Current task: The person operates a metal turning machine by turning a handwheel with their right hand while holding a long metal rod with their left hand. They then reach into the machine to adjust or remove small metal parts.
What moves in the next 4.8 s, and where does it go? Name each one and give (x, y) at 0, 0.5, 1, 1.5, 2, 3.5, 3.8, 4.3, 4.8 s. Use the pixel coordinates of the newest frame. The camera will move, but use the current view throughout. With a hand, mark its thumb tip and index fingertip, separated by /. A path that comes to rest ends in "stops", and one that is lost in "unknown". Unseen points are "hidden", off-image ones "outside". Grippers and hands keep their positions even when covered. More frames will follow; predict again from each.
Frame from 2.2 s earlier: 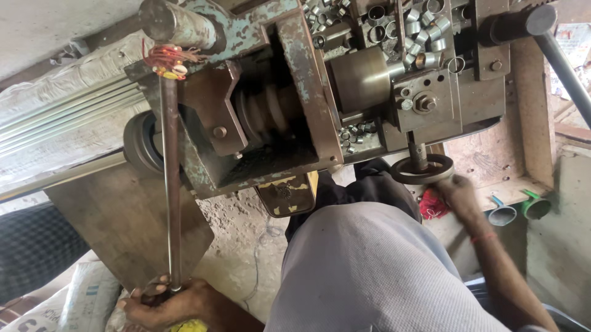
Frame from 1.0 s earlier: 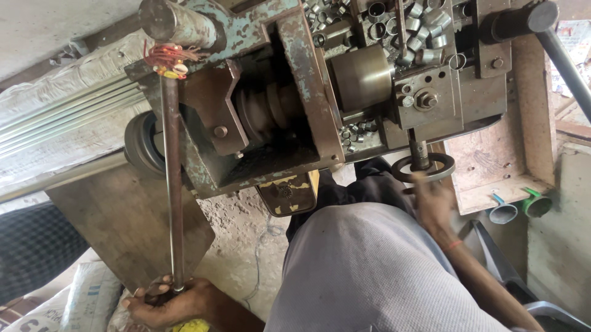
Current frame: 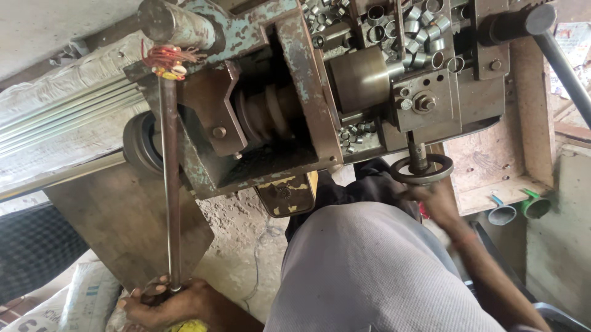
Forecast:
right hand: (411, 183)/(405, 180) (448, 168)/(425, 175) (475, 159)/(450, 188) (434, 172)/(434, 174) (413, 175)/(406, 169) (407, 179)/(408, 187) (437, 179)/(436, 178) (412, 177)/(408, 170) (402, 182)/(400, 182)

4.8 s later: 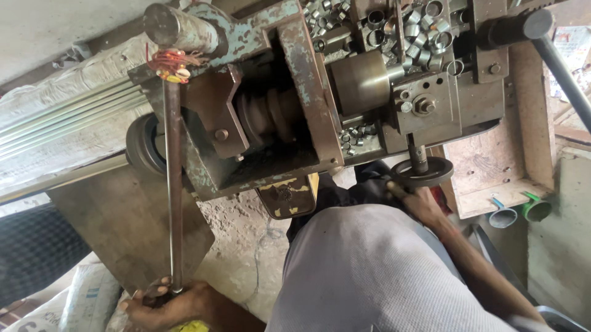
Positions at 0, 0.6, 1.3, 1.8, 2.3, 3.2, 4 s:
right hand: (402, 184)/(401, 184) (469, 161)/(444, 190) (427, 187)/(420, 187) (397, 187)/(401, 186) (411, 178)/(405, 192) (393, 181)/(394, 187) (409, 185)/(400, 177)

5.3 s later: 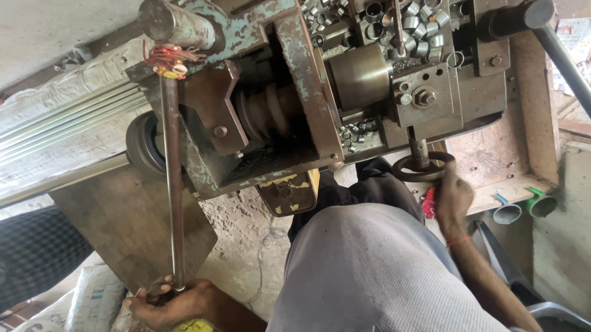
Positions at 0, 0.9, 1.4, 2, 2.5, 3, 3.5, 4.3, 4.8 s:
left hand: (125, 303)/(145, 290) (145, 298)/(132, 304) (122, 304)/(143, 289) (124, 304)/(145, 290) (129, 306)/(139, 292) (149, 296)/(142, 300) (122, 304)/(142, 291) (128, 306)/(135, 294) (168, 274)/(131, 299)
right hand: (447, 165)/(428, 185) (409, 180)/(407, 177) (398, 181)/(401, 195) (468, 156)/(446, 188) (394, 176)/(397, 173) (410, 173)/(404, 167) (430, 172)/(423, 165) (469, 159)/(442, 187) (396, 176)/(400, 179)

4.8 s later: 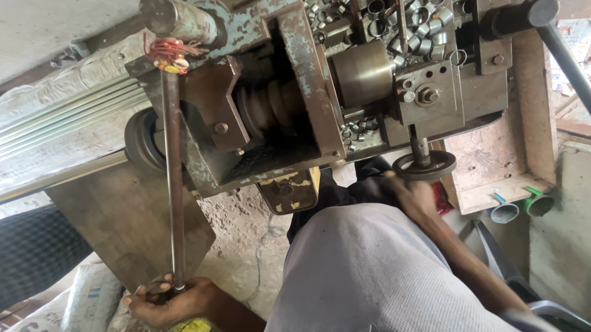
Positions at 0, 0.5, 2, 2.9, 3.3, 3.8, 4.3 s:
left hand: (167, 274)/(129, 300) (174, 282)/(140, 305) (148, 289)/(134, 292) (170, 282)/(137, 303) (121, 306)/(142, 290) (127, 308)/(136, 294) (150, 289)/(127, 297)
right hand: (396, 175)/(400, 179) (411, 181)/(405, 176) (476, 154)/(452, 185) (411, 169)/(413, 158) (425, 173)/(419, 171) (460, 160)/(434, 170) (465, 160)/(444, 186)

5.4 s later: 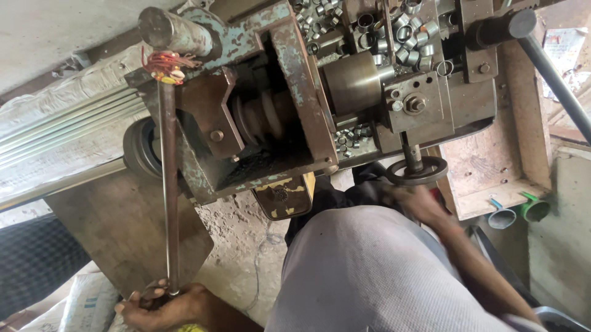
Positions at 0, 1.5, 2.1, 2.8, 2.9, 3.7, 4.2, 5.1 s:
left hand: (115, 309)/(137, 295) (161, 283)/(126, 305) (142, 313)/(139, 304) (138, 300)/(123, 303) (130, 306)/(120, 307) (137, 296)/(115, 308) (166, 285)/(135, 307) (149, 292)/(121, 306)
right hand: (398, 186)/(395, 181) (401, 174)/(404, 173) (410, 175)/(407, 169) (440, 170)/(420, 181) (454, 165)/(430, 172) (395, 181)/(395, 181) (402, 178)/(402, 176) (437, 168)/(418, 176)

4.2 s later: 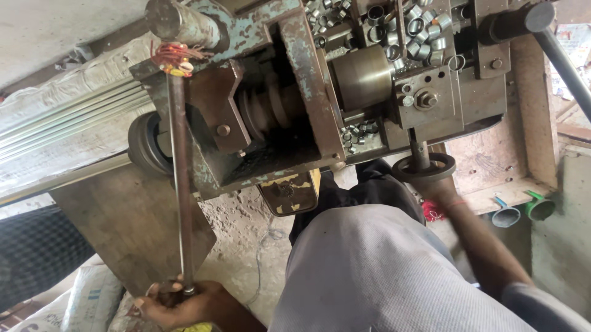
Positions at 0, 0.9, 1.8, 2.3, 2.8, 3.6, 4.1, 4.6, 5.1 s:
left hand: (173, 281)/(143, 302) (157, 287)/(128, 302) (169, 276)/(131, 301) (158, 298)/(133, 307) (131, 305)/(145, 292) (128, 306)/(148, 292) (166, 281)/(129, 302) (169, 286)/(140, 305) (129, 307)/(146, 290)
right hand: (410, 176)/(409, 173) (447, 166)/(427, 173) (398, 172)/(400, 173) (415, 174)/(411, 169) (430, 170)/(429, 166) (474, 156)/(453, 188) (409, 170)/(411, 171) (421, 171)/(415, 164) (424, 174)/(424, 169)

